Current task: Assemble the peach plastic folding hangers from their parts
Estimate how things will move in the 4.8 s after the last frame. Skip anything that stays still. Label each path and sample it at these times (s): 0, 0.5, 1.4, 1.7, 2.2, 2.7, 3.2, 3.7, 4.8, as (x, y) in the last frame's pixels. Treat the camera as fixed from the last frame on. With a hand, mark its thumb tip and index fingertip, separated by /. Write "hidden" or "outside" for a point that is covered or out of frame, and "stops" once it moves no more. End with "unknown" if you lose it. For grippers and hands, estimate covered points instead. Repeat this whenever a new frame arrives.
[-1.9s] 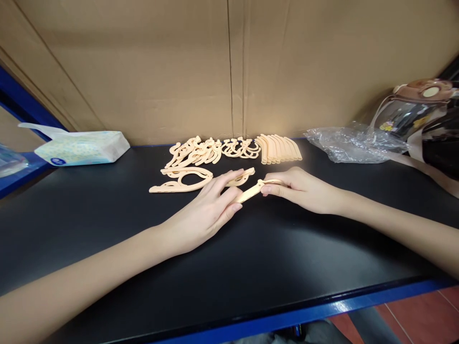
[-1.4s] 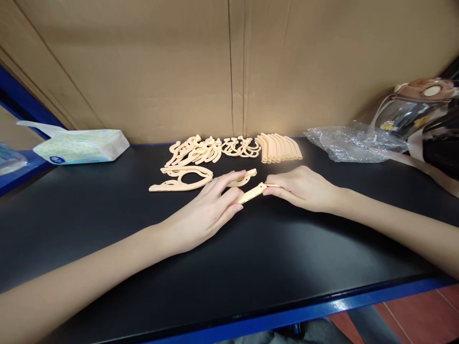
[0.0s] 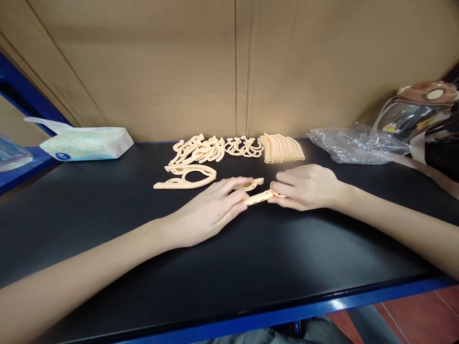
peach plastic folding hanger: (253, 195) (252, 195) (253, 195) (253, 195) (246, 206) (246, 206) (250, 208) (248, 211) (261, 200)
left hand: (245, 206)/(249, 208) (243, 206)/(248, 205) (244, 205)/(248, 207) (244, 205)/(245, 209) (240, 199)/(246, 197) (234, 195)/(243, 192) (244, 211)/(248, 196) (238, 200)/(244, 190) (236, 198)/(247, 200)
right hand: (268, 201)/(279, 193) (265, 200)/(292, 197) (268, 198)/(292, 197) (267, 198)/(291, 198) (272, 214)/(280, 208) (282, 215)/(287, 214) (290, 210)/(289, 211) (293, 213)/(287, 216) (293, 203)/(275, 194)

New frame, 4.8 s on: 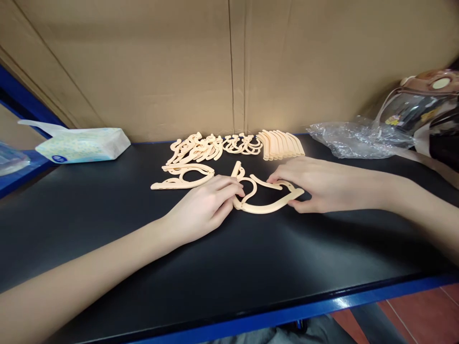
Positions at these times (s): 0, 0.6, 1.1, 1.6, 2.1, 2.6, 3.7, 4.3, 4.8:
peach plastic folding hanger: (260, 199) (256, 191) (259, 201) (257, 199) (251, 201) (248, 188) (193, 159) (185, 169) (188, 172)
left hand: (234, 197)/(245, 198) (233, 195)/(242, 188) (229, 190)/(238, 181) (236, 196)/(240, 180) (248, 226)/(248, 176) (245, 212)/(245, 170) (194, 175)/(190, 142) (178, 181)/(181, 155) (183, 183)/(185, 158)
right hand: (292, 200)/(274, 192) (305, 190)/(296, 197) (282, 184)/(281, 188) (271, 192)/(269, 191) (261, 222)/(246, 185) (263, 183)/(274, 190) (263, 168)/(264, 188) (264, 189)/(266, 198) (265, 189)/(265, 199)

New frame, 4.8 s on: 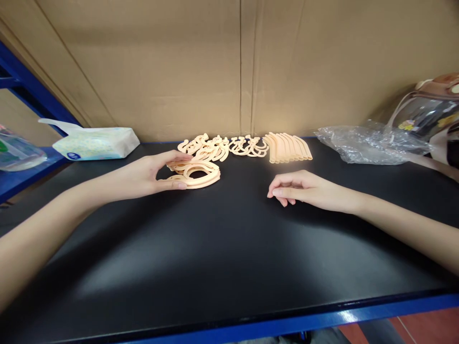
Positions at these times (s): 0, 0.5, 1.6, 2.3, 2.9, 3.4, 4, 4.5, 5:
left hand: (190, 183)/(192, 159) (191, 183)/(193, 160) (191, 184)/(194, 160) (192, 184)/(195, 160) (183, 190)/(186, 154) (170, 184)/(179, 154) (170, 183)/(177, 154) (171, 184)/(178, 154) (208, 182)/(211, 151)

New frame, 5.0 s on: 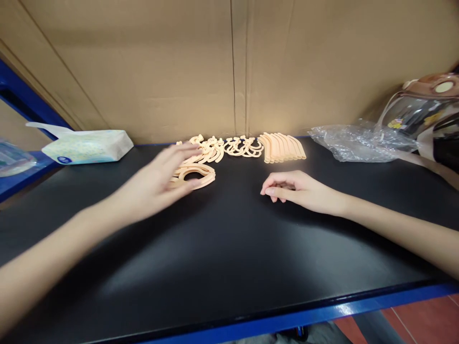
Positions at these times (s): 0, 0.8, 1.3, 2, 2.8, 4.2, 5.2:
pair of long curved peach hanger arms: hidden (299, 145) (299, 145) (299, 145) (301, 143) (261, 187) (257, 197)
left hand: (202, 184)/(204, 153) (247, 217)/(249, 185) (248, 217)/(248, 186) (248, 217)/(248, 187) (247, 216)/(248, 186) (245, 202)/(244, 179) (243, 203)/(246, 194)
right hand: (265, 192)/(265, 198) (265, 203)/(254, 178) (265, 203)/(253, 178) (309, 139)/(299, 141) (307, 150)/(311, 151) (282, 191)/(281, 191) (277, 201)/(271, 200)

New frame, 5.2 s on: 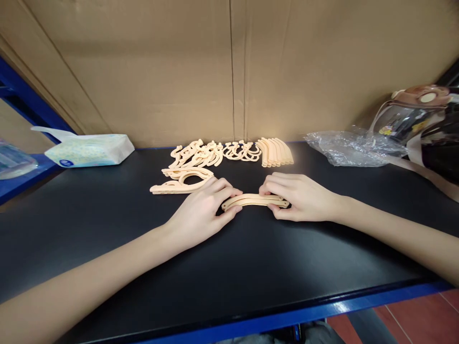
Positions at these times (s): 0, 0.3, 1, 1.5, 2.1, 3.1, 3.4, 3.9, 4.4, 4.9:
peach C-shaped hanger hook: hidden hidden hidden (253, 153) (247, 152) (257, 183) stops
left hand: (241, 206)/(244, 197) (241, 205)/(243, 197) (236, 208)/(237, 203) (239, 207)/(239, 194) (239, 207)/(241, 197) (238, 205)/(240, 201) (238, 206)/(241, 201) (238, 207)/(240, 202) (225, 184)/(226, 181) (176, 145)/(184, 152)
right hand: (273, 204)/(268, 202) (274, 204)/(268, 203) (266, 208)/(264, 202) (265, 163)/(265, 166) (252, 155)/(253, 161) (263, 189)/(269, 192) stops

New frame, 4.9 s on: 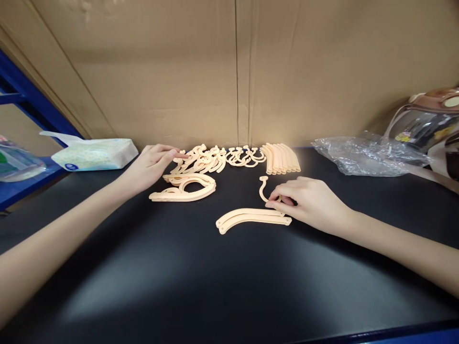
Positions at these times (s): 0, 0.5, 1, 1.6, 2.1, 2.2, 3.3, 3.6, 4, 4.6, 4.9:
short S-shaped peach hanger piece: (179, 161) (179, 161) (177, 162) (178, 160) (180, 144) (191, 143) (251, 200) (240, 191) (240, 195) stops
left hand: (177, 151)/(186, 158) (180, 161)/(182, 160) (176, 160)/(177, 163) (180, 163)/(177, 164) (164, 149)/(160, 151) (170, 150)/(166, 153) (231, 205)/(236, 205) (225, 196)/(225, 197) (225, 201)/(224, 200) (225, 203)/(225, 204) (218, 190)/(215, 192)
right hand: (270, 200)/(276, 205) (271, 199)/(274, 204) (274, 198)/(275, 204) (273, 198)/(272, 202) (273, 198)/(273, 202) (273, 197)/(280, 204) (276, 185)/(270, 186) (275, 184)/(271, 182) (271, 193)/(271, 197) (269, 198)/(271, 201) (269, 197)/(272, 202)

